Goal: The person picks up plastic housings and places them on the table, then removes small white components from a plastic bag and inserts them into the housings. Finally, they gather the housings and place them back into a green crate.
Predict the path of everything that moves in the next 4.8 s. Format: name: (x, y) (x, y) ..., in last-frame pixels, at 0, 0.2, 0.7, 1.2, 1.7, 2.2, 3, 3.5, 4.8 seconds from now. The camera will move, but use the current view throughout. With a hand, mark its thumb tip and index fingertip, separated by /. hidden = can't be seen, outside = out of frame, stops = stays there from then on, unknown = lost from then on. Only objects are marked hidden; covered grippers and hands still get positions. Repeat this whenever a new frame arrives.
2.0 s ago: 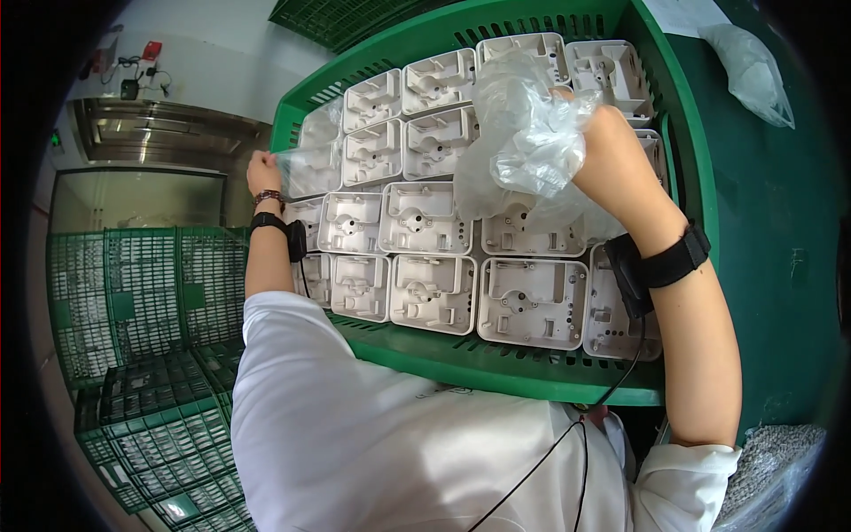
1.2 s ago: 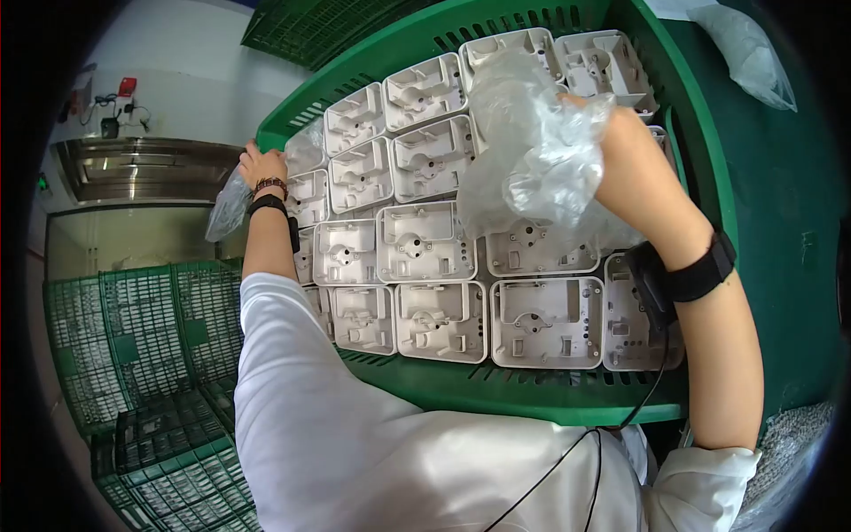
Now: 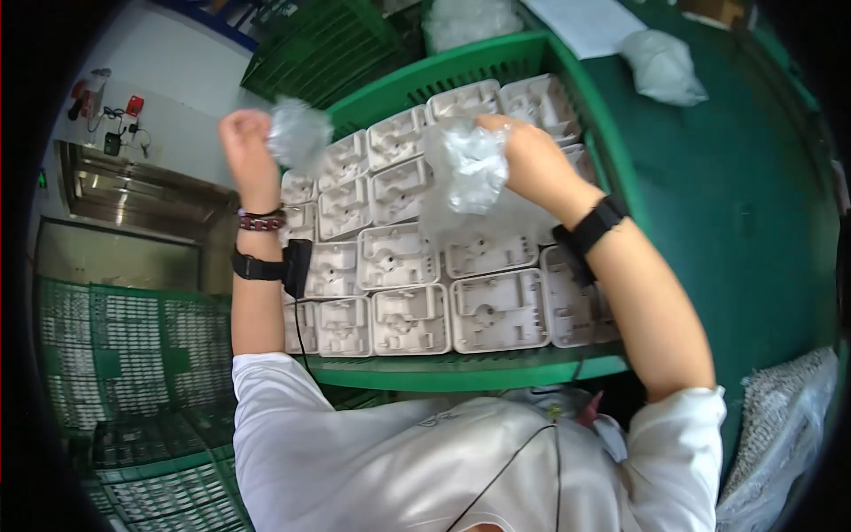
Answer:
bunch of crumpled clear plastic wrappers: (468, 170) (487, 142) (814, 342) (781, 281) (759, 282) (730, 290) (688, 326) hidden hidden
small clear plastic wrapper: (299, 136) (419, 45) hidden hidden hidden hidden hidden hidden hidden
clear bag stuffed with plastic wrappers: (662, 66) (662, 66) (662, 66) (662, 66) (662, 66) (739, 180) (743, 296) (764, 308) (736, 256)
left hand: (243, 118)/(250, 119) (380, 72)/(391, 75) (781, 402)/(817, 314) (795, 257)/(802, 253) (744, 266)/(780, 240) (754, 143)/(753, 139) (799, 293)/(793, 288) (758, 379)/(748, 370) (785, 338)/(779, 332)
right hand: (476, 155)/(475, 129) (479, 121)/(501, 36) (822, 310)/(827, 284) (819, 298)/(825, 265) (792, 258)/(780, 230) (756, 258)/(748, 224) (733, 296)/(723, 279) (759, 289)/(754, 266) (726, 316)/(734, 298)

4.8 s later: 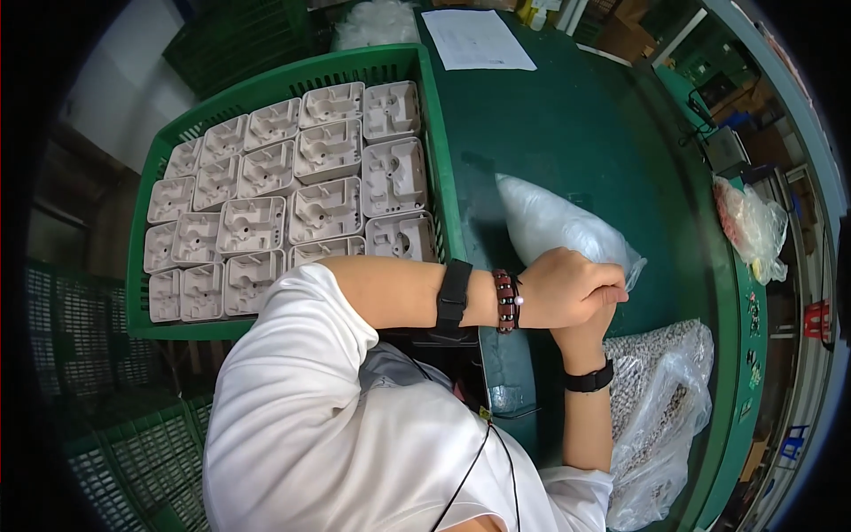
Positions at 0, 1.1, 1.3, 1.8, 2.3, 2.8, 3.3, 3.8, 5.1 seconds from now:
clear bag stuffed with plastic wrappers: (558, 229) outside (393, 88) (530, 95) (537, 103) stops
white plastic housing: (251, 225) (251, 225) (251, 225) (251, 225) (251, 225) (258, 220) (260, 226) (261, 219) (543, 314)
white plastic housing: (253, 282) (253, 282) (253, 282) (253, 282) (253, 282) (251, 280) (263, 290) (267, 280) (535, 396)
white plastic housing: (324, 210) (324, 210) (324, 210) (324, 210) (324, 210) (323, 208) (327, 208) (319, 170) hidden
white plastic housing: (327, 253) (327, 253) (327, 253) (327, 253) (327, 253) (318, 266) (328, 270) (320, 226) hidden
left hand: (617, 295)/(610, 291) (262, 182)/(265, 187) (297, 209)/(300, 215) (313, 235)/(314, 238) (310, 229)/(315, 196) (254, 261)/(264, 235) (266, 270)/(276, 257) (274, 254)/(282, 239) (542, 360)/(552, 347)
right hand: (554, 285)/(561, 268) (608, 7)/outside (467, 40)/(473, 17) (541, 114)/(556, 118) (390, 222)/(380, 196) (361, 252)/(371, 230) (361, 245)/(366, 231) (351, 203)/(356, 197) outside

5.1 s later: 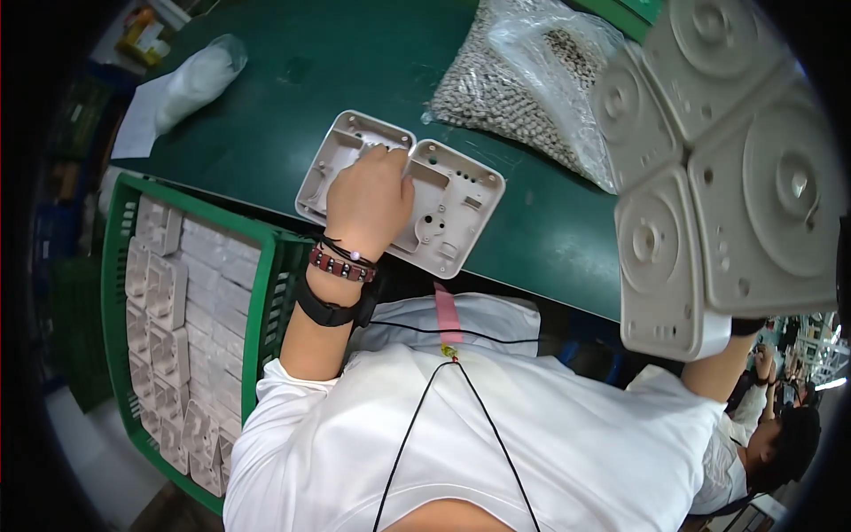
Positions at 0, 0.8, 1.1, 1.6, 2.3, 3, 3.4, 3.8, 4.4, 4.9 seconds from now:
white plastic housing: (449, 209) (460, 171) (460, 171) (460, 171) (460, 171) (460, 171) (460, 171) (460, 171) (460, 171) (412, 169)
white plastic housing: hidden (610, 206) (603, 205) (579, 219) (496, 212) (487, 179) stops
white plastic housing: hidden (592, 284) (588, 287) (587, 307) (570, 240) (566, 216) stops
white plastic housing: hidden (665, 216) (663, 212) (654, 211) (654, 215) (631, 265) (624, 264) (631, 254) (622, 246) (617, 255)
white plastic housing: hidden (648, 298) (636, 308) (619, 306) (620, 313) (644, 327) (651, 331) (644, 305) (648, 279) (660, 276)
left hand: (410, 181)/(405, 162) (568, 261)/(577, 220) (574, 245)/(577, 235) (557, 269)/(559, 271) (528, 241)/(536, 231) (610, 287)/(623, 282) (618, 309)/(628, 303) (638, 313)/(648, 305) (610, 324)/(627, 305) (419, 265)/(411, 196)
right hand: (748, 226)/(727, 199) (614, 260)/(618, 245) (607, 258)/(615, 231) (641, 273)/(641, 247) (651, 270)/(644, 257) (657, 317)/(651, 301) (691, 303)/(690, 291) (671, 270)/(670, 254) (661, 314)/(669, 303) (600, 298)/(641, 253)

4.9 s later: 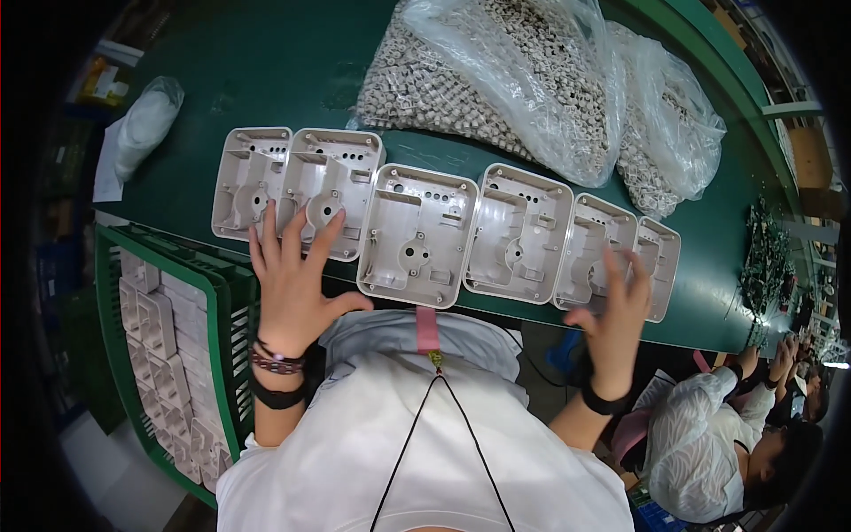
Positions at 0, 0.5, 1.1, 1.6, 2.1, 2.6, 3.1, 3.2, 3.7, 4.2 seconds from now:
white plastic housing: (250, 184) (250, 150) stops
white plastic housing: (330, 190) (322, 164) stops
white plastic housing: (594, 253) (582, 242) (583, 234) stops
handful of small white components: hidden hidden hidden hidden outside (612, 259) (633, 233) (630, 253) (554, 277) (591, 269)
left hand: (358, 288)/(335, 219) (352, 248)/(327, 181) (419, 274)/(416, 249) (452, 330)/(443, 319) (379, 274)/(408, 228) (607, 222)/(641, 236) (637, 182)/(660, 203) (636, 205)/(651, 234) (592, 299)/(589, 285) (605, 279)/(600, 262)
right hand: (571, 309)/(624, 250) (558, 304)/(609, 242) (581, 89)/(563, 65) (549, 43)/(553, 33) outside (600, 270)/(633, 256) (657, 237)/(707, 180) (656, 252)/(691, 183) (629, 325)/(594, 233) (676, 260)/(640, 205)

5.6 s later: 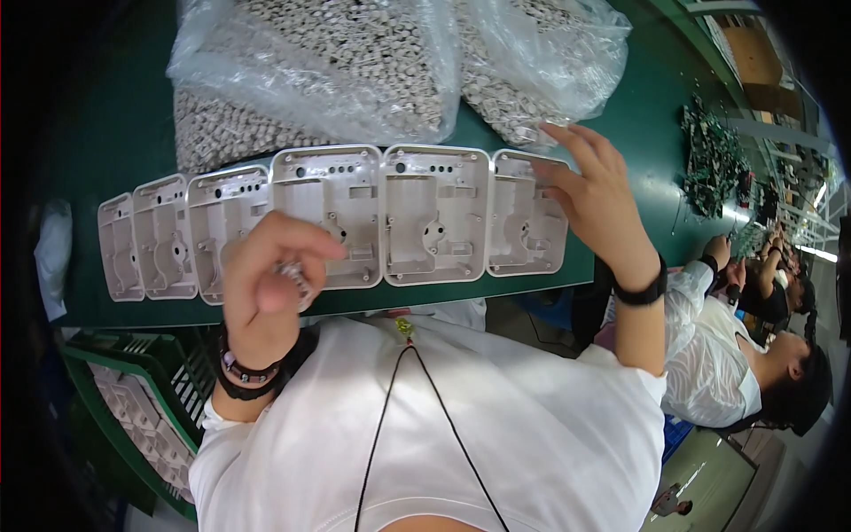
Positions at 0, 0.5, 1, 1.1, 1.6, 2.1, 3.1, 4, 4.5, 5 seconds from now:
handful of small white components: (291, 275) (350, 277) (367, 291) (362, 289) (360, 282) (298, 250) (259, 259) (289, 279) (196, 269) (214, 313)
small white plastic component: hidden (364, 272) (446, 222) (422, 235) (379, 273) hidden hidden hidden hidden hidden
left hand: (288, 278)/(331, 255) (340, 241)/(385, 272) (373, 265)/(379, 283) (376, 268)/(383, 280) (395, 315)/(374, 268) (324, 265)/(319, 226) (295, 259)/(279, 246) (329, 279)/(309, 221) (183, 257)/(195, 227) (216, 314)/(219, 233)
right hand: (551, 191)/(542, 168) (380, 281)/(376, 259) (420, 252)/(430, 224) (414, 264)/(421, 231) (406, 294)/(395, 279) (441, 227)/(449, 225) (469, 171)/(456, 164) (351, 284)/(340, 266) (357, 165)/(356, 159) (257, 292)/(205, 290)

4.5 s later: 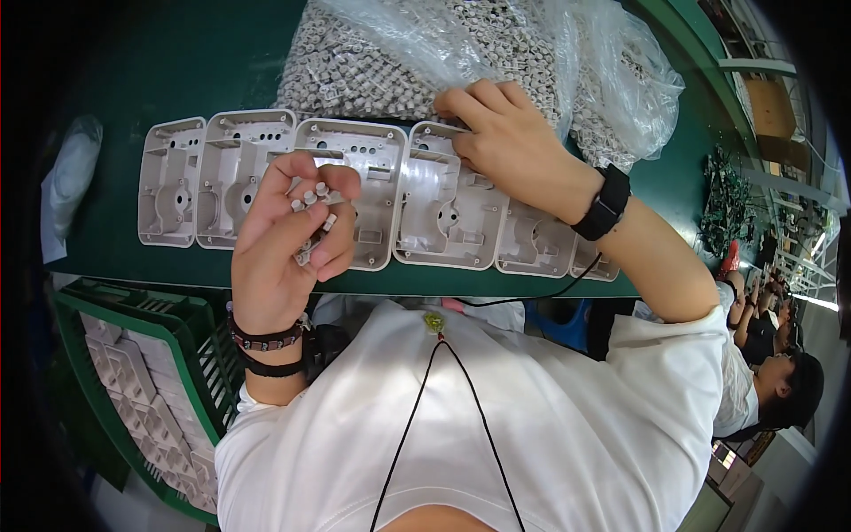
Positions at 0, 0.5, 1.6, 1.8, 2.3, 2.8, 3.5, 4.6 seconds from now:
handful of small white components: (315, 213) (336, 267) (233, 217) (241, 220) (251, 235) (251, 213) (240, 211) (232, 237)
left hand: (303, 194)/(323, 165) (353, 265)/(363, 179) (213, 200)/(221, 167) (204, 198)/(221, 171) (189, 207)/(249, 170) (192, 199)/(252, 166) (235, 198)/(260, 173) (247, 217)/(234, 197)
right hand: (474, 157)/(473, 151) (411, 249)/(358, 232) (375, 141)/(374, 138) (375, 139)/(374, 137) (267, 239)/(237, 216) (284, 232)/(261, 215) (271, 173)/(259, 157) (266, 170)/(257, 156)

